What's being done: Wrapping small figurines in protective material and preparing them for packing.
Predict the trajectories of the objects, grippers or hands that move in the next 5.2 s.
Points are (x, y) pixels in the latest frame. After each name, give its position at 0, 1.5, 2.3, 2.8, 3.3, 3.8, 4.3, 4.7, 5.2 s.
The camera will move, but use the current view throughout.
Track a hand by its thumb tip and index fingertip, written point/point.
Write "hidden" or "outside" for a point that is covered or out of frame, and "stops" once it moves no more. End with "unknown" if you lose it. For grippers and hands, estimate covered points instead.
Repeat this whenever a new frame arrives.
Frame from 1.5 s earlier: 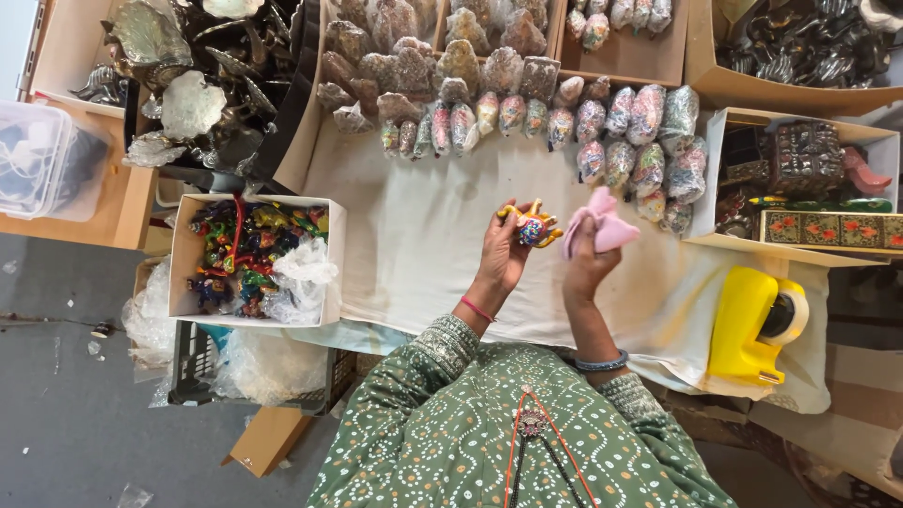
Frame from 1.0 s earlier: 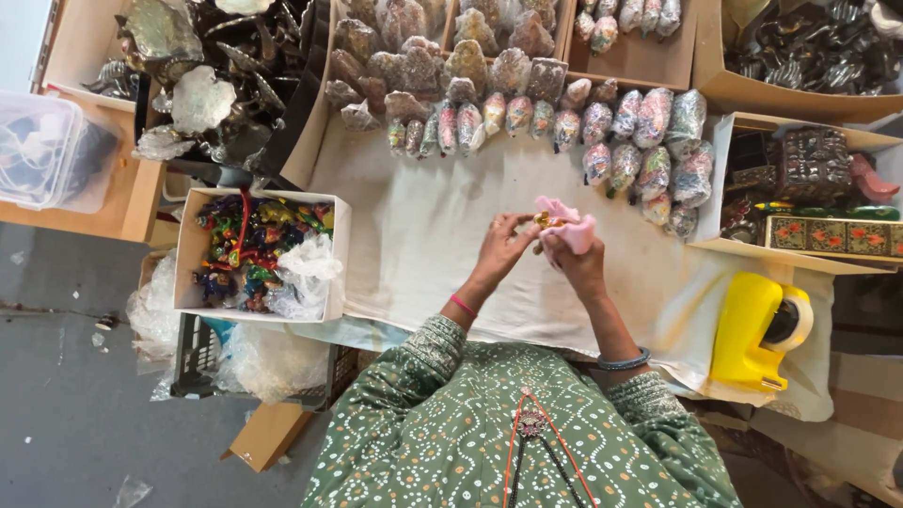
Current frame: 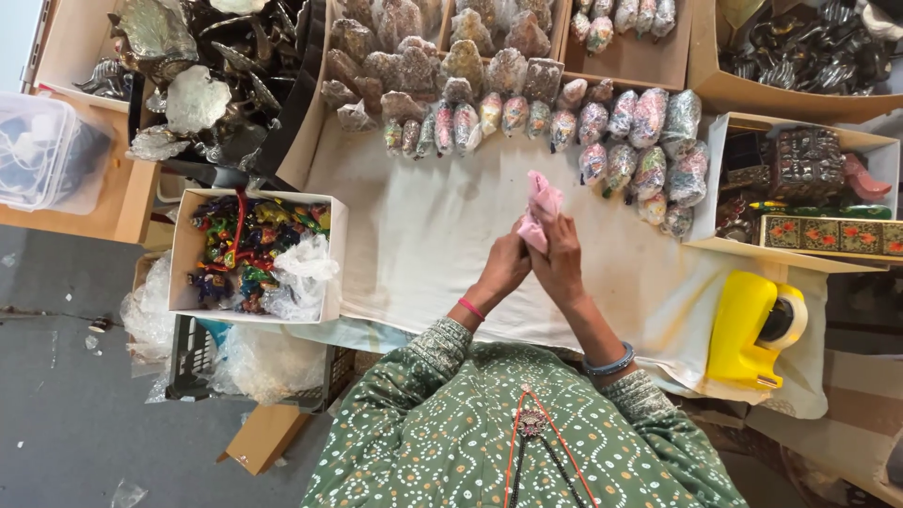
small painted yellow elephant figurine: hidden (530, 212) (533, 228) (518, 223) (514, 194) (526, 195) (513, 200) (538, 201) (523, 198)
pink cloth: (539, 212) (587, 237) (599, 222) (537, 247) (602, 270) (603, 273) (625, 271) stops
left hand: (539, 244)/(532, 212) (517, 218)/(529, 210) (532, 228)/(531, 215) (508, 221)/(509, 215) (524, 198)/(512, 182) (526, 211)/(510, 189) (455, 287)/(453, 279) (409, 291)/(408, 282) (283, 276)/(266, 258)
right hand: (530, 237)/(533, 205) (577, 246)/(577, 244) (592, 219)/(589, 217) (537, 271)/(533, 240) (593, 284)/(596, 268) (593, 289)/(596, 271) (568, 246)/(588, 219) (524, 211)/(538, 180) (396, 248)/(389, 226)

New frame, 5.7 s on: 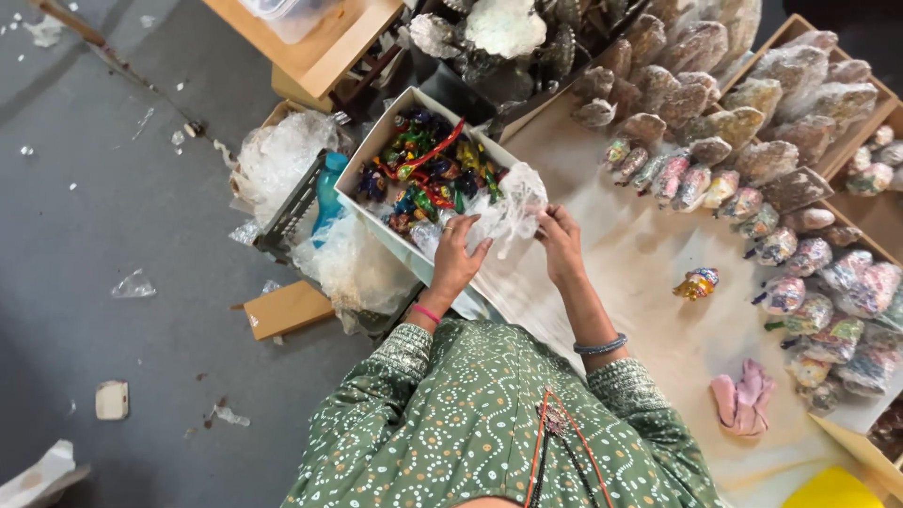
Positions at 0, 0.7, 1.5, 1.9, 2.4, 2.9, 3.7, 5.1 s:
piece of clear plastic wrap: (516, 202) (600, 253) (675, 309) (691, 344) (693, 352) (721, 357) (695, 355) (698, 355)
left hand: (487, 238)/(478, 215) (548, 240)/(535, 228) (652, 287)/(646, 298) (673, 313)/(659, 313) (684, 335)/(678, 338) (694, 341)/(691, 342) (665, 329)/(663, 325) (682, 350)/(681, 343)
right hand: (542, 212)/(539, 212) (613, 267)/(612, 261) (720, 352)/(751, 344) (709, 359)/(706, 354) (738, 360)/(724, 359) (724, 365)/(743, 351) (740, 362)/(736, 358) (721, 358)/(711, 361)

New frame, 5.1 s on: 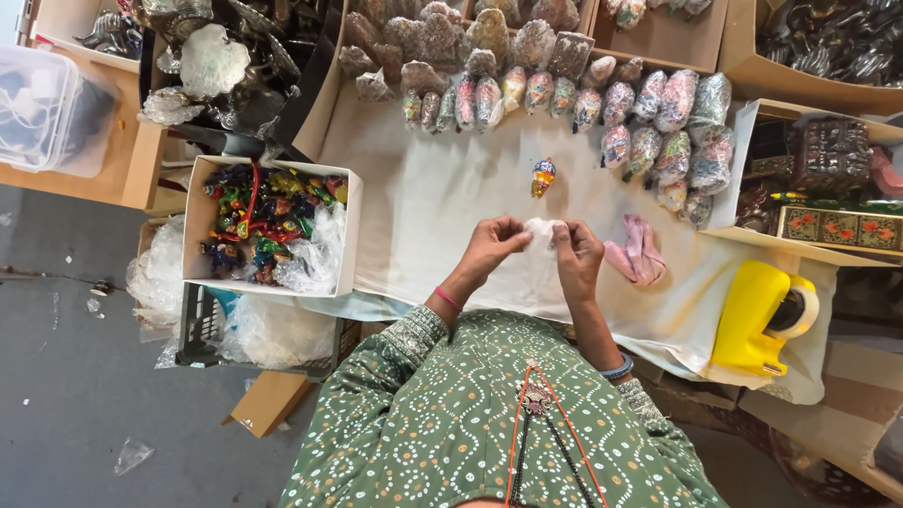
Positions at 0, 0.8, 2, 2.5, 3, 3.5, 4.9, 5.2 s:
piece of clear plastic wrap: (540, 234) (545, 230) (525, 248) (524, 248) (536, 174) (537, 113) (537, 184) (541, 177)
left hand: (529, 237)/(529, 231) (535, 229)/(529, 228) (507, 222)/(507, 230) (494, 219)/(500, 227) (513, 174)/(523, 150) (487, 141)/(495, 141) (526, 173)/(520, 178) (528, 174)/(532, 155)
right hand: (560, 225)/(556, 232) (563, 229)/(559, 237) (556, 232)/(549, 238) (562, 231)/(556, 240) (569, 157)/(561, 164) (554, 149)/(554, 141) (529, 201)/(552, 165) (527, 198)/(553, 165)

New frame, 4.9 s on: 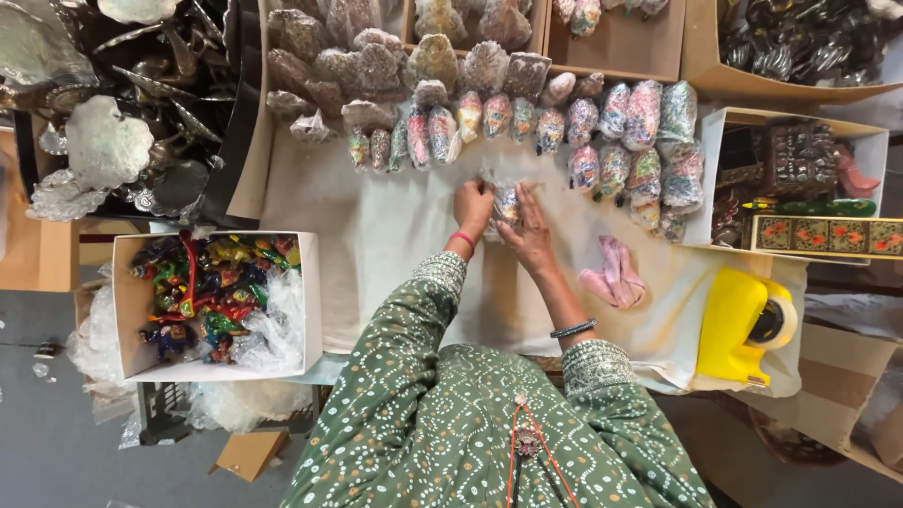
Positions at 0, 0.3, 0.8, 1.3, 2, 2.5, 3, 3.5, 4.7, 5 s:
small painted yellow elephant figurine: (506, 205) (510, 205) (513, 203) (513, 204) (509, 211) (514, 265) (504, 246) (511, 244) (507, 239) (503, 239)
piece of clear plastic wrap: (505, 199) (509, 198) (511, 198) (513, 201) (509, 209) (515, 253) (512, 245) (512, 236) (507, 231) (505, 231)
left hand: (492, 182)/(486, 187) (494, 199)/(497, 176) (521, 214)/(503, 176) (521, 221)/(501, 177) (518, 239)/(496, 187) (504, 252)/(508, 240) (510, 250)/(504, 239) (506, 231)/(513, 230) (502, 227)/(513, 225) (497, 226)/(506, 222)
right hand: (497, 224)/(520, 182) (495, 221)/(520, 181) (498, 240)/(528, 180) (539, 213)/(531, 180) (515, 218)/(512, 191) (523, 260)/(504, 250) (551, 246)/(554, 235) (530, 254)/(535, 236) (522, 251)/(528, 240) (525, 252)/(522, 236)

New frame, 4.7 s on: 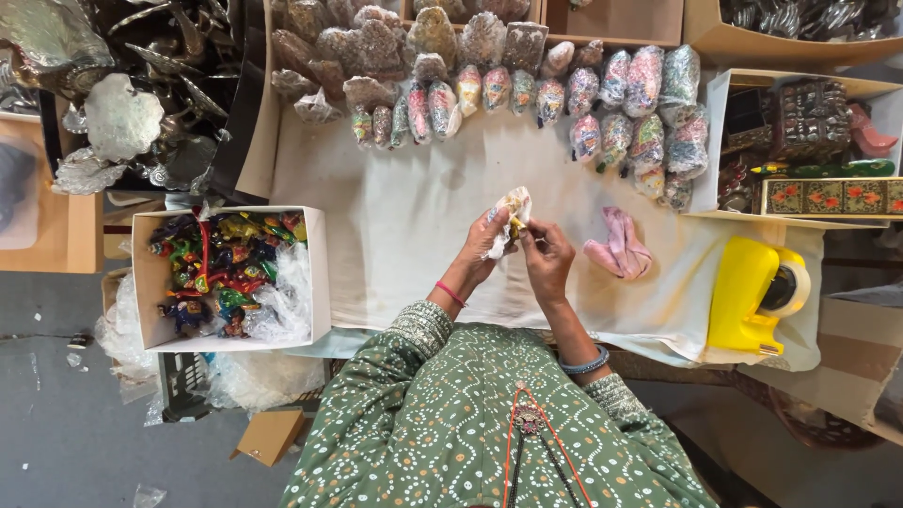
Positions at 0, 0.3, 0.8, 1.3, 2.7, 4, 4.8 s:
right hand: (524, 231)/(530, 220) (528, 232)/(524, 217) (510, 234)/(520, 226) (509, 232)/(520, 213) (526, 234)/(527, 223) (515, 234)/(525, 214) (549, 236)/(539, 219)

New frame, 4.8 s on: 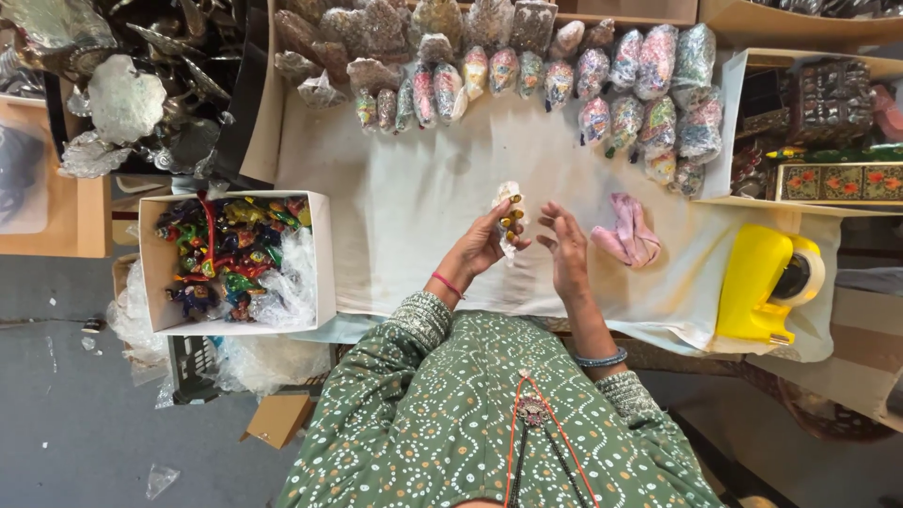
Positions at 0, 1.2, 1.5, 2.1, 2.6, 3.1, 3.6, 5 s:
small painted yellow elephant figurine: (509, 219) (506, 210) (510, 215) (519, 227) (523, 232) (524, 232) (515, 222) (507, 227)
piece of clear plastic wrap: (506, 203) (501, 198) (505, 201) (520, 215) (526, 218) (525, 216) (516, 207) (513, 212)
left hand: (504, 201)/(516, 206) (501, 198)/(511, 207) (503, 199)/(515, 210) (522, 219)/(530, 228) (524, 217)/(530, 234) (521, 221)/(532, 232) (509, 204)/(534, 205) (500, 208)/(517, 197)
right hand: (557, 223)/(547, 206) (509, 246)/(515, 243) (525, 238)/(524, 238) (527, 237)/(533, 232) (536, 227)/(537, 220) (544, 203)/(542, 186) (517, 232)/(528, 206) (517, 240)/(516, 217)

